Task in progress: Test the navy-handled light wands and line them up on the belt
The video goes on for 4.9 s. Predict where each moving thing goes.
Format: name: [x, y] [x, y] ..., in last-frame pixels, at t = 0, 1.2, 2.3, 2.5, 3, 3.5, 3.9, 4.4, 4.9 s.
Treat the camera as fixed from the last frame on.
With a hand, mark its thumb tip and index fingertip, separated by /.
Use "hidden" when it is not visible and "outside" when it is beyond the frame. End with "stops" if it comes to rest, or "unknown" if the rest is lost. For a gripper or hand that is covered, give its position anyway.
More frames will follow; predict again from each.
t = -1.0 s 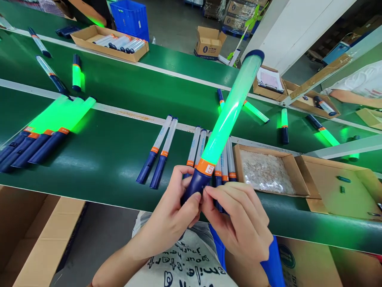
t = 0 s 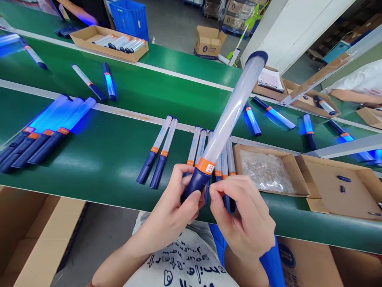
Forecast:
navy-handled light wand: [211, 157] [211, 159] [208, 156] [207, 155] [209, 156] [209, 158] [208, 157] [208, 156] [204, 153]
thin metal pin: [207, 186] hidden [202, 181] [205, 182] [205, 180] [205, 179] [203, 177] [204, 175] [204, 173]
left hand: [200, 187]/[196, 178] [199, 188]/[198, 179] [197, 183]/[195, 179] [198, 183]/[196, 178] [200, 183]/[198, 178] [202, 182]/[199, 178] [201, 181]/[199, 177] [202, 181]/[199, 178] [200, 177]/[196, 173]
right hand: [214, 188]/[212, 192] [210, 190]/[208, 193] [207, 188]/[204, 185] [211, 188]/[207, 185] [208, 188]/[206, 186] [210, 183]/[210, 185] [207, 181]/[207, 185] [208, 178]/[208, 184] [212, 179]/[208, 178]

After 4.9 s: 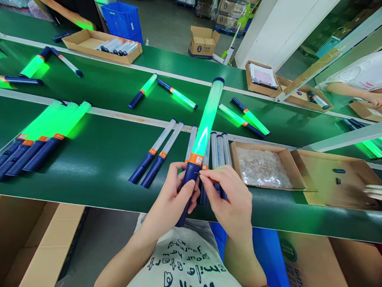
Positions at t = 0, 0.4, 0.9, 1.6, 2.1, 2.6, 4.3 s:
navy-handled light wand: [198, 153] [188, 141] [196, 143] [164, 143] [131, 147] [153, 156] [154, 157]
navy-handled light wand: [58, 136] [58, 136] [58, 136] [58, 136] [58, 136] [58, 136] [138, 129]
navy-handled light wand: [152, 151] [152, 151] [152, 151] [152, 151] [152, 151] [160, 154] [165, 154]
navy-handled light wand: [163, 155] [163, 155] [163, 155] [163, 155] [163, 155] [168, 157] [172, 157]
thin metal pin: [199, 172] [214, 169] [228, 165] [230, 165] hidden hidden hidden
left hand: [196, 177]/[191, 173] [188, 171]/[174, 162] [190, 170]/[181, 163] [166, 161]/[159, 157] [132, 162]/[127, 158] [152, 169]/[150, 165] [110, 118]/[119, 122]
right hand: [207, 178]/[203, 177] [244, 168]/[241, 166] [232, 171]/[227, 167] [233, 171]/[229, 167] [231, 171]/[229, 167] [217, 170]/[214, 167] [239, 161]/[237, 163]

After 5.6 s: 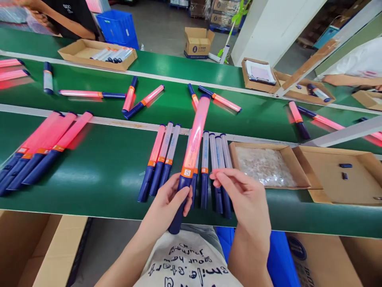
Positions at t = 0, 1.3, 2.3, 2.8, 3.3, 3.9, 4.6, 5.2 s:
navy-handled light wand: [189, 165] [188, 158] [180, 162] [184, 165] stops
thin metal pin: [211, 173] [204, 180] [197, 183] [184, 190] [185, 188] [185, 187] [187, 185] [189, 183]
left hand: [192, 184]/[192, 185] [188, 177]/[192, 166] [180, 178]/[188, 190] [180, 177]/[188, 192] [183, 177]/[188, 194] [181, 175]/[187, 195] [183, 176]/[193, 191] [181, 174]/[189, 193]
right hand: [217, 173]/[212, 172] [209, 185]/[207, 183] [204, 188]/[202, 188] [194, 200]/[187, 193] [190, 201]/[186, 195] [194, 194]/[186, 188] [190, 192]/[185, 190] [195, 190]/[189, 186]

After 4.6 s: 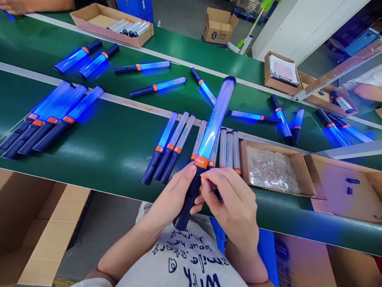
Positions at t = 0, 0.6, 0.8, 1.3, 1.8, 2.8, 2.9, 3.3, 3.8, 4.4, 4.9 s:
left hand: [200, 164]/[208, 180] [197, 162]/[202, 182] [201, 164]/[204, 182] [201, 164]/[203, 181] [202, 162]/[203, 181] [200, 163]/[203, 184] [202, 163]/[204, 182] [200, 162]/[201, 181] [197, 163]/[200, 181] [200, 164]/[201, 184] [200, 165]/[202, 184]

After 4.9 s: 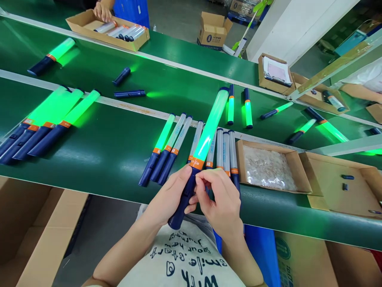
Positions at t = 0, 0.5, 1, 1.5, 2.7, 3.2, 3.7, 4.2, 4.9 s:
navy-handled light wand: [199, 157] [171, 130] [124, 140] [131, 139] [130, 138] [156, 140] [137, 140] stops
navy-handled light wand: [65, 124] [65, 124] [65, 124] [65, 124] [65, 124] [65, 124] [65, 124] [70, 122] [201, 136]
thin metal pin: hidden hidden hidden hidden hidden [223, 159] hidden hidden [204, 163]
left hand: [195, 165]/[198, 184] [163, 156]/[159, 153] [137, 153]/[135, 153] [134, 160]/[130, 152] [135, 154]/[135, 149] [139, 154]/[140, 149] [96, 127]/[96, 125] [73, 136]/[69, 133] [189, 163]/[197, 170]
right hand: [198, 180]/[196, 180] [229, 163]/[226, 160] [245, 170]/[241, 173] [254, 168]/[255, 170] [256, 168]/[257, 167] [225, 160]/[220, 158] [228, 174]/[231, 168] [227, 172]/[230, 165] [210, 169]/[212, 163]

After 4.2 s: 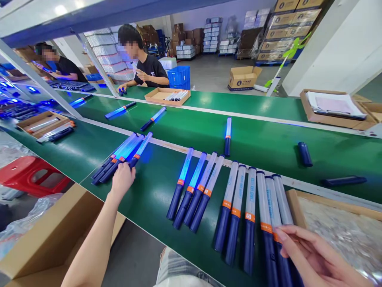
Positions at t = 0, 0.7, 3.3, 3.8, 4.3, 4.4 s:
navy-handled light wand: [137, 157] [239, 186] [219, 193] [226, 191] [229, 196] [229, 195]
thin metal pin: hidden [245, 220] hidden [237, 219] [230, 222] [231, 223]
left hand: [136, 167]/[134, 165] [227, 215]/[237, 226] [220, 200]/[226, 229] [218, 199]/[231, 242] [225, 202]/[232, 227] [226, 202]/[233, 226]
right hand: [279, 236]/[284, 226] [253, 229]/[255, 223] [248, 230]/[239, 230] [248, 232]/[242, 230] [242, 239]/[233, 230] [242, 238]/[233, 230]

